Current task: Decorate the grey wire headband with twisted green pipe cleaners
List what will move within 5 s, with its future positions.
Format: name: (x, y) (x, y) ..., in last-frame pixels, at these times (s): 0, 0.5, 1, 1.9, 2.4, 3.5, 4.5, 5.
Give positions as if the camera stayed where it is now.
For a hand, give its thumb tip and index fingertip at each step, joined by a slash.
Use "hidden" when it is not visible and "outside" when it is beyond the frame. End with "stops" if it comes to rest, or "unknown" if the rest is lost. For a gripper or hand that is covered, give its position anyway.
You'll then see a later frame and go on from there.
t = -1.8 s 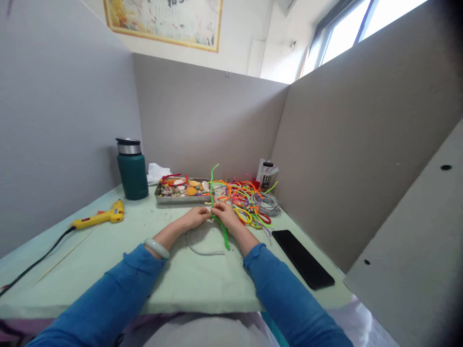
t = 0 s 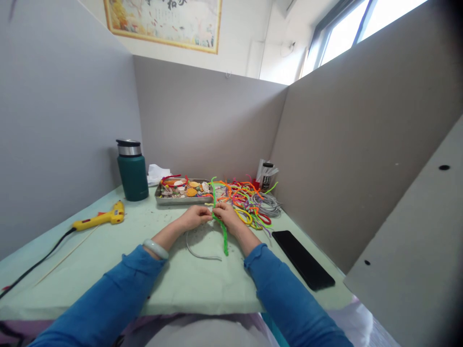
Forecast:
grey wire headband: (206, 222) (207, 210) (206, 207) (205, 211) stops
green pipe cleaner: (214, 193) (222, 203) (224, 202) (215, 212) (210, 210) (218, 222) (223, 195) (225, 201)
left hand: (214, 218)/(210, 221) (213, 207)/(212, 210) (211, 205)/(210, 205) (211, 209)/(207, 213) (208, 208)/(205, 212) (207, 206)/(205, 210) (210, 208)/(208, 212) (212, 210)/(208, 215)
right hand: (213, 211)/(215, 212) (215, 207)/(215, 208) (214, 207)/(213, 208) (222, 200)/(220, 204) (205, 219)/(207, 215) (211, 207)/(212, 215) (230, 193)/(216, 197) (209, 210)/(212, 215)

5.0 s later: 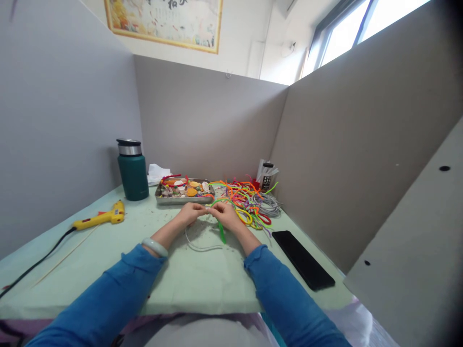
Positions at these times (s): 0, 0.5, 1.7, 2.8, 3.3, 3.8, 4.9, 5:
green pipe cleaner: (225, 200) (226, 206) (228, 206) (228, 204) (229, 204) (228, 211) (224, 207) (196, 208)

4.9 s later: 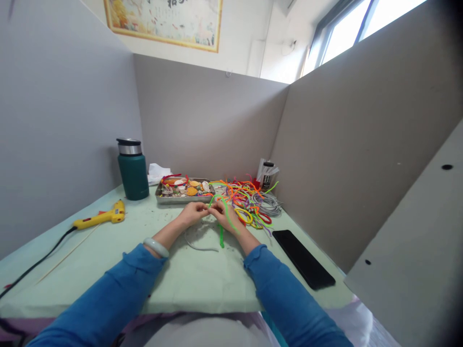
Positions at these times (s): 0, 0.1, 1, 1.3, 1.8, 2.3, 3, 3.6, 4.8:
green pipe cleaner: (225, 206) (197, 207) (205, 206) (221, 202) (204, 207) (216, 208) (214, 201) (217, 201) (225, 188)

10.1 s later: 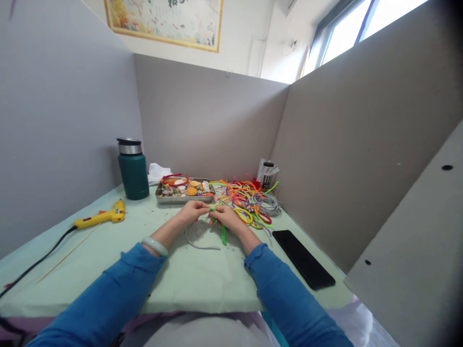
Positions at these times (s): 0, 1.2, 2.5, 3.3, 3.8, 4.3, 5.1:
green pipe cleaner: (216, 216) (212, 212) (208, 210) (217, 216) (231, 204) (229, 216) (229, 211)
right hand: (211, 216)/(210, 219) (209, 214)/(209, 214) (206, 213)/(208, 215) (216, 201)/(214, 211) (220, 199)/(213, 202) (208, 213)/(208, 213) (208, 211)/(208, 211)

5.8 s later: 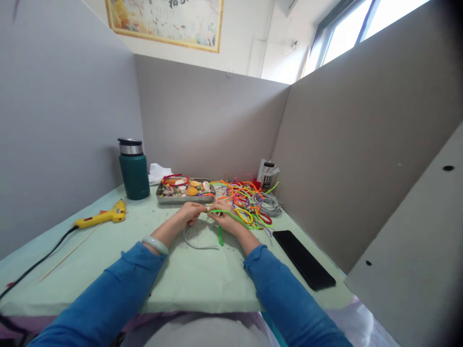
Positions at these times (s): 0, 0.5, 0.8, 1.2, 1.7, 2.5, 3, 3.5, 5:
green pipe cleaner: (229, 212) (230, 207) (231, 203) (232, 203) (234, 203) (236, 200) (236, 202) (238, 203) (221, 213)
left hand: (210, 208)/(203, 211) (212, 208)/(206, 212) stops
right hand: (208, 214)/(208, 214) (209, 209)/(209, 210) (211, 208)/(212, 209) (211, 208)/(214, 211) (212, 207)/(215, 211) (213, 207)/(217, 210) (213, 206)/(218, 209) (212, 206)/(216, 210) (212, 203)/(214, 213)

